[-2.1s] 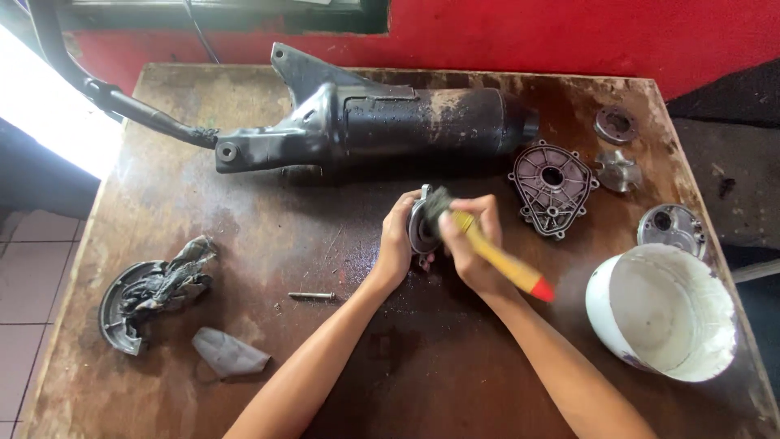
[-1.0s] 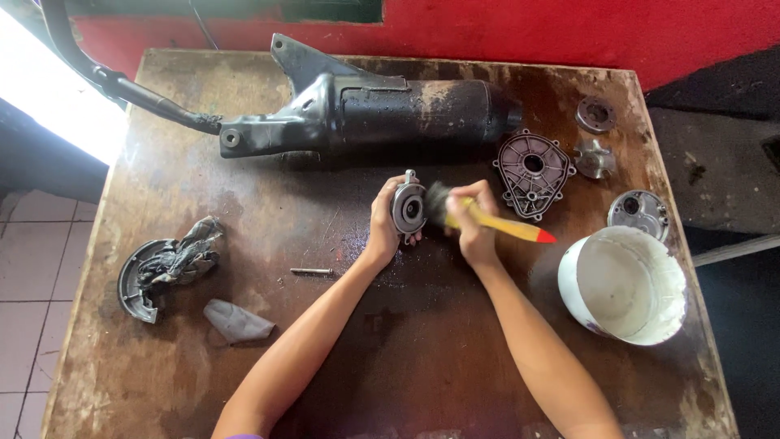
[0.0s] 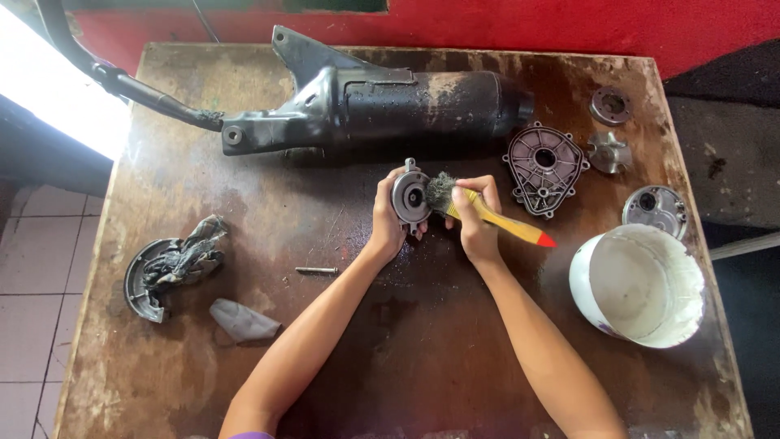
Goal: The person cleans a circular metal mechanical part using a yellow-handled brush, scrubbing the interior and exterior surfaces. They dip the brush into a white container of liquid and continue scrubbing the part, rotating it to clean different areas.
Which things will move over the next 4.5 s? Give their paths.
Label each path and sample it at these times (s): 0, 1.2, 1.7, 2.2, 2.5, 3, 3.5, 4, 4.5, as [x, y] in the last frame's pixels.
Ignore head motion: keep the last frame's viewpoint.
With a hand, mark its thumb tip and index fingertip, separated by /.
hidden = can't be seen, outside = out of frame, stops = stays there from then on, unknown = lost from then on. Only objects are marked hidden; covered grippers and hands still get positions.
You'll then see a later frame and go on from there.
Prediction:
yellow-handled brush with red tip: [491, 216] [473, 229] [470, 231] [474, 234] [483, 223] [483, 223] [472, 223] [476, 231] [473, 247]
left hand: [388, 176]/[417, 173] [384, 182]/[407, 177] [383, 185]/[407, 178] [375, 180]/[405, 178] [376, 181]/[405, 178] [380, 181]/[411, 180] [381, 182]/[408, 178] [401, 185]/[412, 178] [408, 192]/[408, 173]
right hand: [452, 197]/[454, 193] [433, 200]/[436, 195] [427, 209]/[430, 204] [437, 212]/[438, 210] [440, 206]/[441, 206] [441, 199]/[443, 199] [428, 206]/[429, 202] [433, 212]/[434, 210] [434, 225]/[438, 223]

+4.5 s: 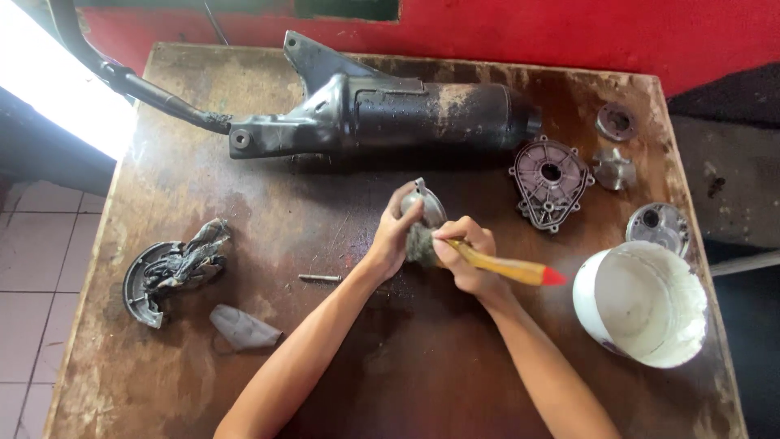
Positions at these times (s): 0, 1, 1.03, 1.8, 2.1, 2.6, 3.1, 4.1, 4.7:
yellow-handled brush with red tip: [484, 261] [480, 249] [482, 243] [484, 244] [488, 234] [489, 234] [492, 232] [488, 237] [483, 245]
left hand: [418, 204]/[418, 184] [402, 189]/[415, 188] [401, 189]/[414, 188] [391, 192]/[414, 183] [398, 192]/[416, 181] [389, 184]/[416, 178] [386, 184]/[414, 181] [394, 188]/[414, 182] [397, 189]/[416, 182]
right hand: [444, 238]/[448, 236] [443, 223]/[443, 219] [445, 220]/[445, 216] [433, 221]/[435, 216] [436, 218]/[437, 214] [444, 216]/[444, 214] [449, 210]/[449, 210] [449, 216]/[448, 215] [444, 222]/[445, 222]

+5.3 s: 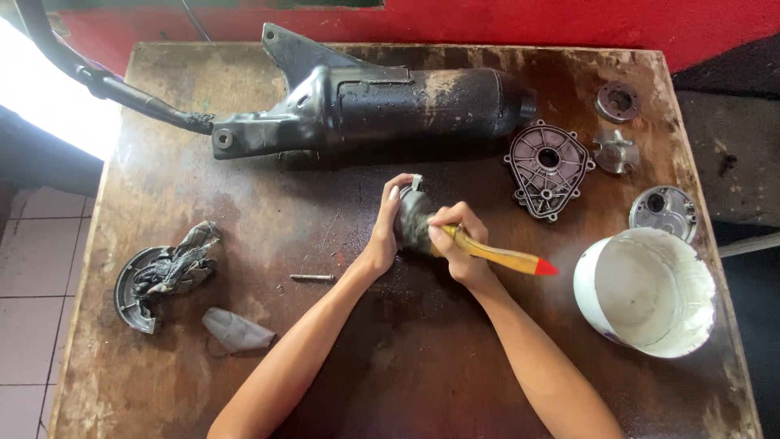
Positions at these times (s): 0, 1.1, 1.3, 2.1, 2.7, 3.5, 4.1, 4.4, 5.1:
round metal cover with two tabs: [413, 212] [288, 239] [228, 257] [367, 204] [398, 207] [402, 214] stops
yellow-handled brush with red tip: [479, 249] [434, 222] [500, 151] [446, 208] [466, 223] [463, 240] [465, 244] [463, 237] [457, 252]
left hand: [393, 192]/[412, 178] [245, 215]/[280, 198] [176, 241]/[215, 218] [337, 180]/[368, 170] [371, 182]/[398, 178] [373, 190]/[400, 184] stops
right hand: [442, 220]/[443, 220] [383, 213]/[386, 208] [447, 144]/[454, 145] [389, 203]/[387, 200] [425, 198]/[423, 196] [433, 201]/[438, 193] [407, 237]/[409, 230] [414, 224]/[418, 218] [414, 224]/[421, 215]

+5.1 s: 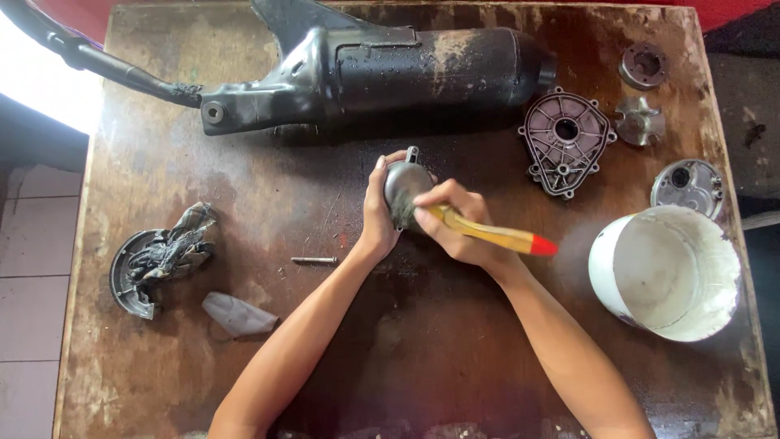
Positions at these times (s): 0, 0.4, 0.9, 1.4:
yellow-handled brush with red tip: [473, 229] [487, 204] [504, 199] [510, 194]
left hand: [378, 161]/[410, 153] [379, 159]/[410, 153] [401, 171]/[417, 157] [414, 173]/[419, 153]
right hand: [427, 198]/[434, 189] [442, 178]/[445, 173] [454, 175]/[456, 173] [468, 175]/[468, 167]

